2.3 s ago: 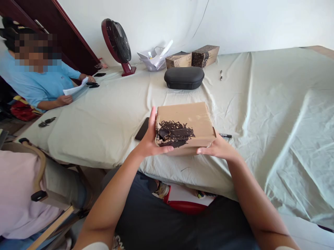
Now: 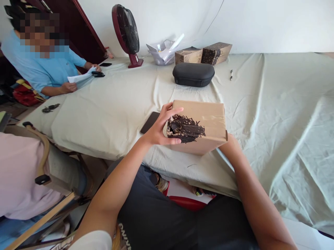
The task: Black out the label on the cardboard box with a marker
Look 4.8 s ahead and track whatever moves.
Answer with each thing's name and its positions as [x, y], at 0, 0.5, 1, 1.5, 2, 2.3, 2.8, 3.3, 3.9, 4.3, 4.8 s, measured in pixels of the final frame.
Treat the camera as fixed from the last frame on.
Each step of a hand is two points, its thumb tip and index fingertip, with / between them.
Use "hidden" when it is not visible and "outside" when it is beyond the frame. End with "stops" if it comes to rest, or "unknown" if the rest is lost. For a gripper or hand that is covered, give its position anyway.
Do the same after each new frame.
cardboard box with black scribbles: [197, 127] [197, 128] [196, 129] [192, 129] [186, 139] [186, 140] [187, 136] [187, 131] [188, 126] stops
black marker: hidden hidden hidden [270, 74] [150, 86] [152, 91] [167, 77] [201, 75] [238, 107] [246, 126] [244, 162]
left hand: [178, 146]/[179, 107] [180, 148]/[180, 108] [180, 148]/[176, 104] [176, 144]/[165, 98] [177, 147]/[160, 96] [177, 149]/[161, 96] [176, 152]/[158, 96] [175, 152]/[156, 97] [179, 152]/[160, 100] [181, 152]/[160, 102] [183, 151]/[160, 102]

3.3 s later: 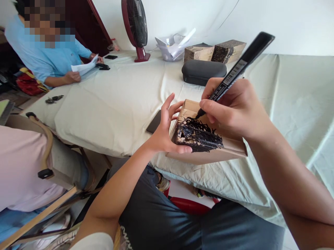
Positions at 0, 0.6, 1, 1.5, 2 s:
cardboard box with black scribbles: [205, 136] [206, 130] stops
black marker: [235, 74] [279, 116] [285, 138] [280, 180] [243, 189]
left hand: [189, 157]/[172, 96] [193, 157]/[176, 100] [195, 158]/[176, 101] [198, 157]/[176, 101] [196, 161]/[175, 101]
right hand: [195, 107]/[211, 113] [219, 128]/[231, 139] [223, 134]/[232, 146] [230, 149]/[231, 159] [215, 159]/[217, 170]

